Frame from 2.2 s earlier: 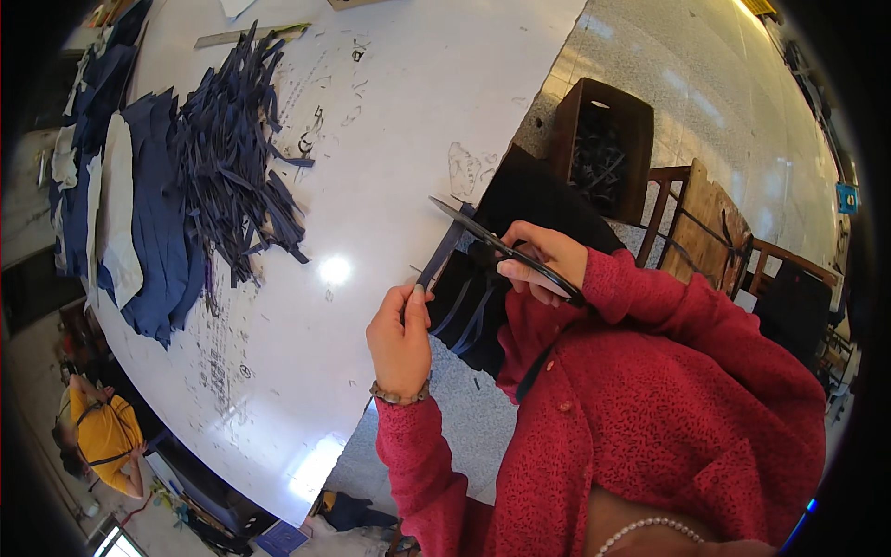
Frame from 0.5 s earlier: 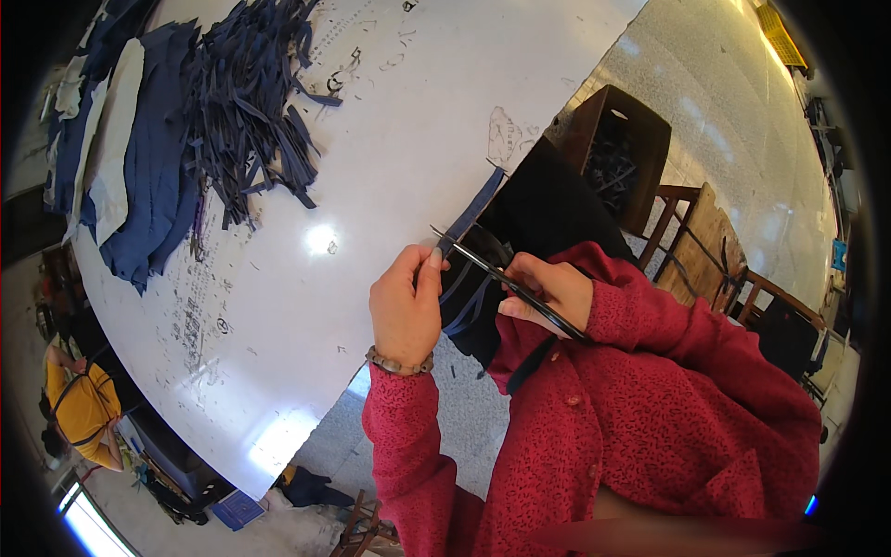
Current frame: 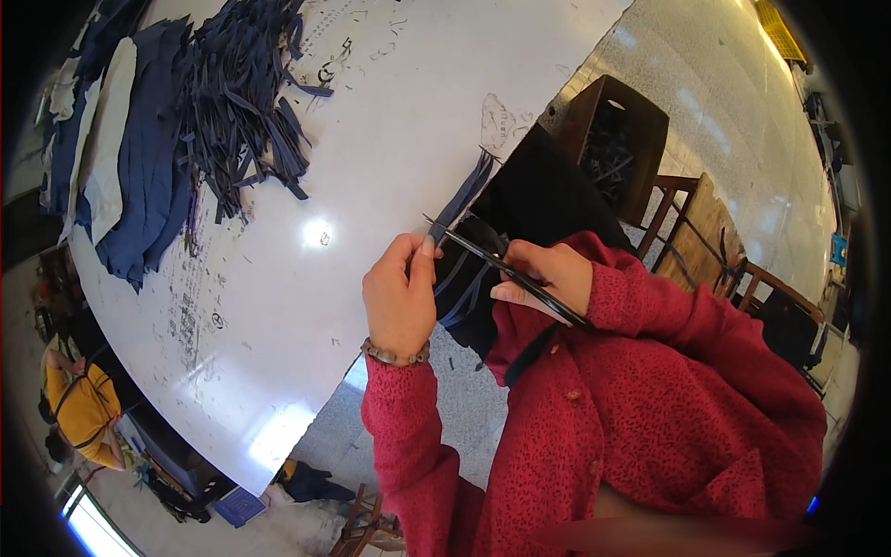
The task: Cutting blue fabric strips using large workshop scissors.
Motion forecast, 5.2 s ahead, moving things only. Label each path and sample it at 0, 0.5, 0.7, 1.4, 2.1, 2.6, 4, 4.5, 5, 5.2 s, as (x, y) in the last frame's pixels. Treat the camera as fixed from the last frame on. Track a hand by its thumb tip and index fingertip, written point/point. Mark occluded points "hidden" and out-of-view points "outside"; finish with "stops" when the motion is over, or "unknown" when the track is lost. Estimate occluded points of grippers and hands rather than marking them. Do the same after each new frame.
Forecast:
large black scissors: (501, 266) (508, 269) (543, 211) (526, 155) (502, 134) (508, 129) (526, 278) (510, 270) stops
bundle of long blue fabric strips: (439, 233) (376, 249) (466, 245) (503, 224) (456, 222) (454, 212) (445, 224) stops
bunch of short blue fabric pieces: hidden (455, 188) (461, 184) (331, 79) stops
left hand: (425, 244)/(433, 253) (370, 251)/(386, 254) (447, 210)/(458, 213) (493, 228)/(501, 230) (428, 252)/(438, 260) stops
right hand: (498, 294)/(512, 272) (520, 327)/(511, 267) (563, 269)/(543, 220) (515, 216)/(507, 165) (502, 165)/(506, 124) (513, 173)/(519, 129) (531, 317)/(524, 286) (509, 308)/(515, 270) stops

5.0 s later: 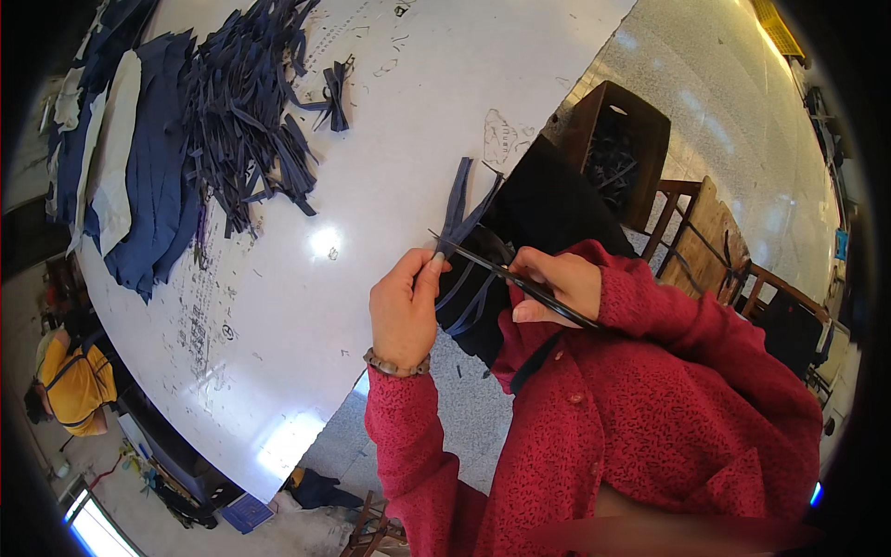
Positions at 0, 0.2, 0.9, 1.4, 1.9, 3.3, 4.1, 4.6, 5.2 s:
large black scissors: (512, 278) (511, 278) (556, 281) (449, 210) (458, 208) (542, 172) (513, 283) (521, 286) (510, 275)
right hand: (513, 319)/(518, 277) (510, 318)/(515, 276) (567, 331)/(556, 277) (493, 208)/(456, 182) (491, 201)/(463, 181) (539, 229)/(532, 172) (515, 313)/(522, 298) (520, 314)/(533, 298) (505, 309)/(518, 284)

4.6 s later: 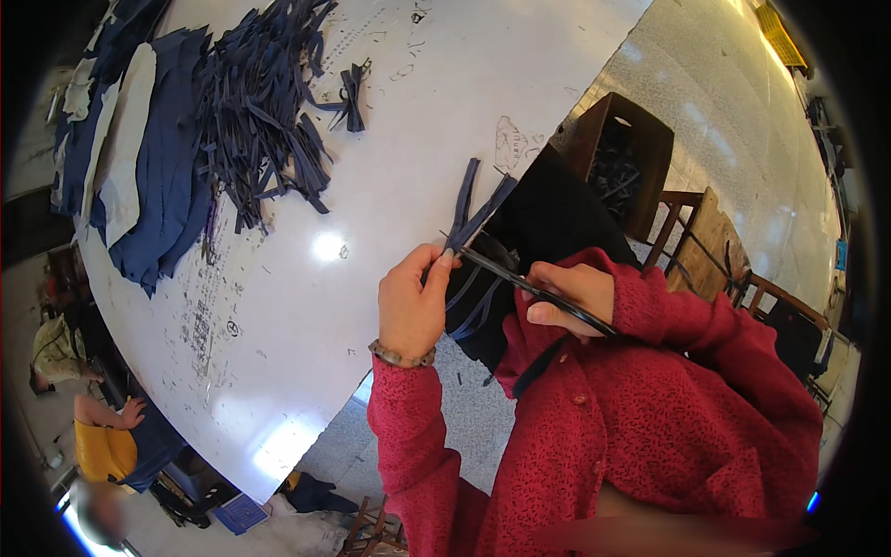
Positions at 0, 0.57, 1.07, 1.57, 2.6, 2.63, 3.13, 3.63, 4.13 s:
large black scissors: (529, 288) (518, 278) (520, 278) (520, 280) (524, 176) (525, 178) (523, 156) (490, 150) (530, 238)
bundle of long blue fabric strips: (457, 238) (458, 239) (452, 241) (430, 266) (500, 241) (500, 243) (478, 236) (468, 225) (465, 227)
left hand: (444, 257)/(450, 264) (445, 259)/(452, 266) (442, 256)/(450, 263) (429, 273)/(439, 279) (496, 252)/(507, 254) (495, 253)/(506, 255) (446, 270)/(452, 271) (442, 252)/(442, 254) (437, 255)/(440, 258)
right hand: (528, 314)/(540, 302) (514, 310)/(525, 287) (509, 305)/(525, 289) (541, 327)/(523, 280) (516, 238)/(503, 186) (516, 239)/(502, 187) (517, 186)/(515, 146) (514, 176)/(506, 141) (520, 267)/(531, 233)

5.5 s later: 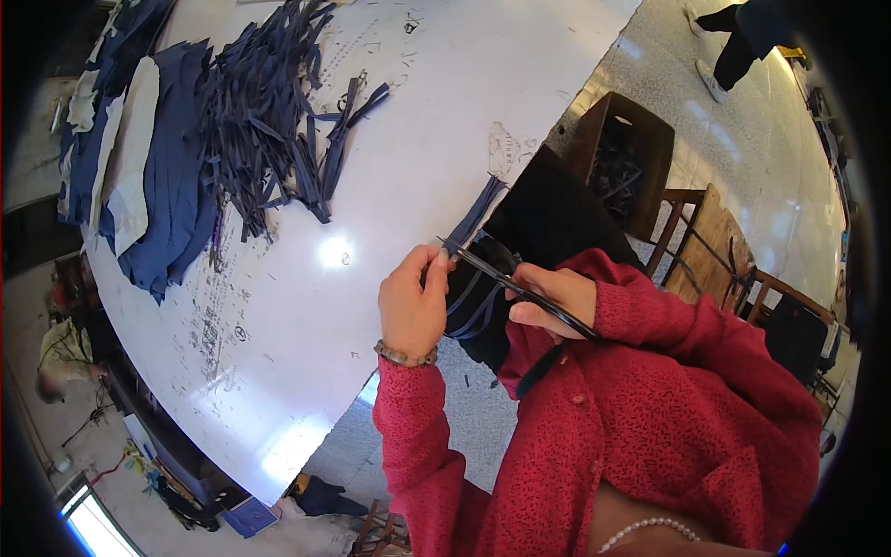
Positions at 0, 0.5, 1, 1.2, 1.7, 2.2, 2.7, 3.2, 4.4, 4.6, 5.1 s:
large black scissors: (515, 285) (507, 286) (510, 287) (506, 288) (568, 174) (526, 185) (525, 185) (540, 173) (547, 166) (549, 137) (544, 137)
bundle of long blue fabric strips: (455, 240) (454, 241) (451, 243) (420, 260) (366, 229) (501, 244) (490, 255) (509, 262) (517, 275) (519, 259) (508, 248)
bunch of short blue fabric pieces: hidden hidden hidden (463, 211) (353, 124) (358, 118) stops
left hand: (439, 257)/(445, 265) (441, 257)/(445, 262) (439, 258)/(444, 262) (413, 265)/(424, 271) (344, 176)/(364, 178) (493, 257)/(502, 255) (461, 286)/(470, 277) (499, 282)/(493, 259) (506, 306)/(513, 295) (496, 297)/(504, 302) (475, 283)/(476, 260)
right hand: (510, 314)/(516, 295) (499, 311)/(511, 294) (498, 312)/(514, 293) (508, 322)/(512, 287) (569, 222)/(553, 191) (518, 248)/(504, 197) (521, 226)/(510, 184) (547, 240)/(517, 189) (567, 228)/(521, 184) (564, 205)/(520, 150) (553, 191)/(519, 143)

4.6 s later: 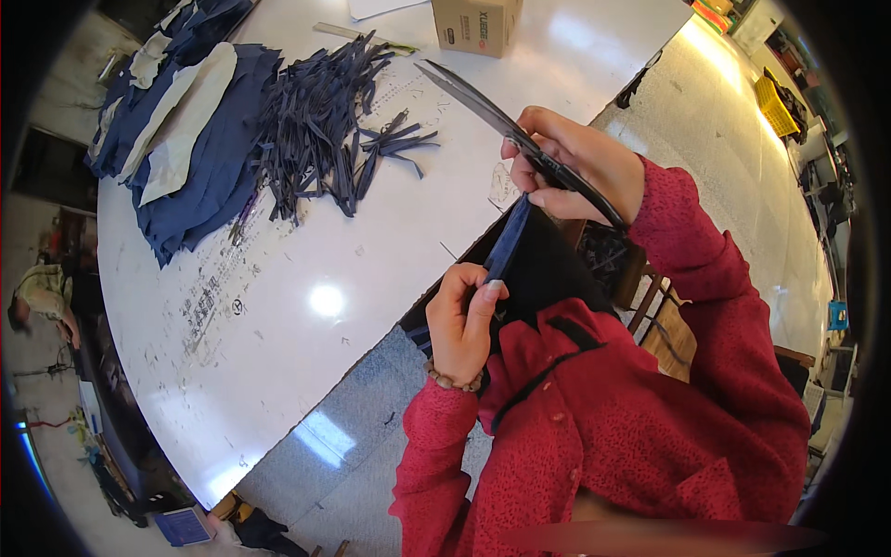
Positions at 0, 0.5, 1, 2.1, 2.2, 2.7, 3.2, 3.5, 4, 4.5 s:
large black scissors: (532, 149) (530, 158) (526, 156) (531, 217) (532, 220) (546, 203) (544, 205) (550, 204) (551, 198) (542, 178)
left hand: (484, 280)/(490, 288) (467, 274)/(470, 259) (473, 278)/(471, 263) (509, 270)/(502, 253) (516, 270)/(508, 253) (510, 275)/(501, 256) (509, 275)/(508, 275) (499, 280)/(496, 271) (488, 281)/(486, 271) (461, 282)/(463, 265)
right hand: (541, 198)/(512, 156) (534, 198)/(513, 160) (527, 194)/(510, 157) (529, 249)/(517, 211) (533, 252)/(520, 215) (543, 242)/(524, 206) (536, 240)/(521, 200) (541, 242)/(525, 202) (536, 234)/(526, 196) (532, 219)/(522, 181)

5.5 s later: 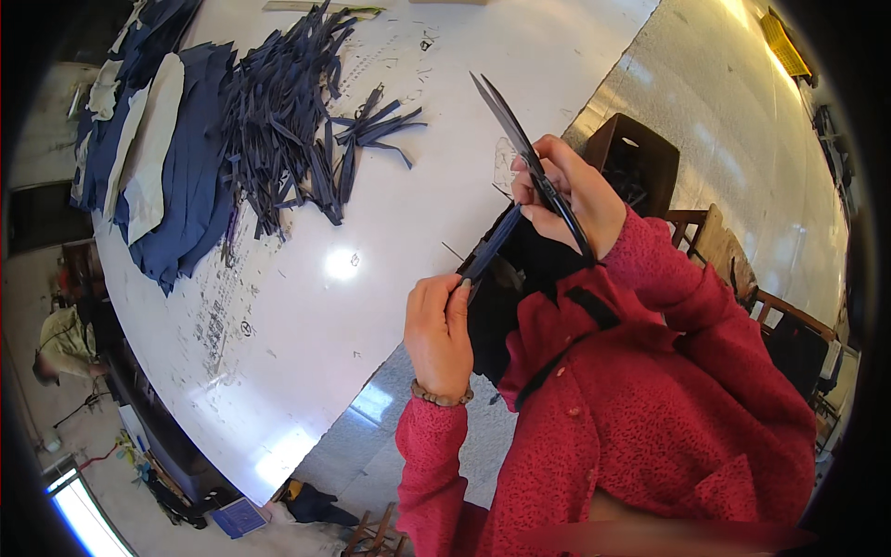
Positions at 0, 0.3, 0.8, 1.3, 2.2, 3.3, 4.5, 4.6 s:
large black scissors: (539, 173) (535, 178) (492, 175) (526, 174) (532, 302) (507, 293) (571, 183) (557, 180)
bundle of long blue fabric strips: (489, 246) (482, 246) (474, 242) (477, 236) (467, 247) (466, 249) (425, 252) (493, 234)
left hand: (460, 288)/(458, 282) (450, 280)/(450, 277) (448, 271)/(448, 270) (448, 271)/(448, 269) (447, 269)/(450, 268) (451, 265)/(454, 266) (377, 188)/(386, 185) (472, 230)/(477, 224)
right hand: (533, 214)/(523, 171) (527, 205)/(522, 166) (511, 206)/(504, 171) (521, 210)/(531, 169) (536, 336)/(534, 313) (501, 323)/(513, 302) (554, 238)/(550, 194) (545, 249)/(536, 189)

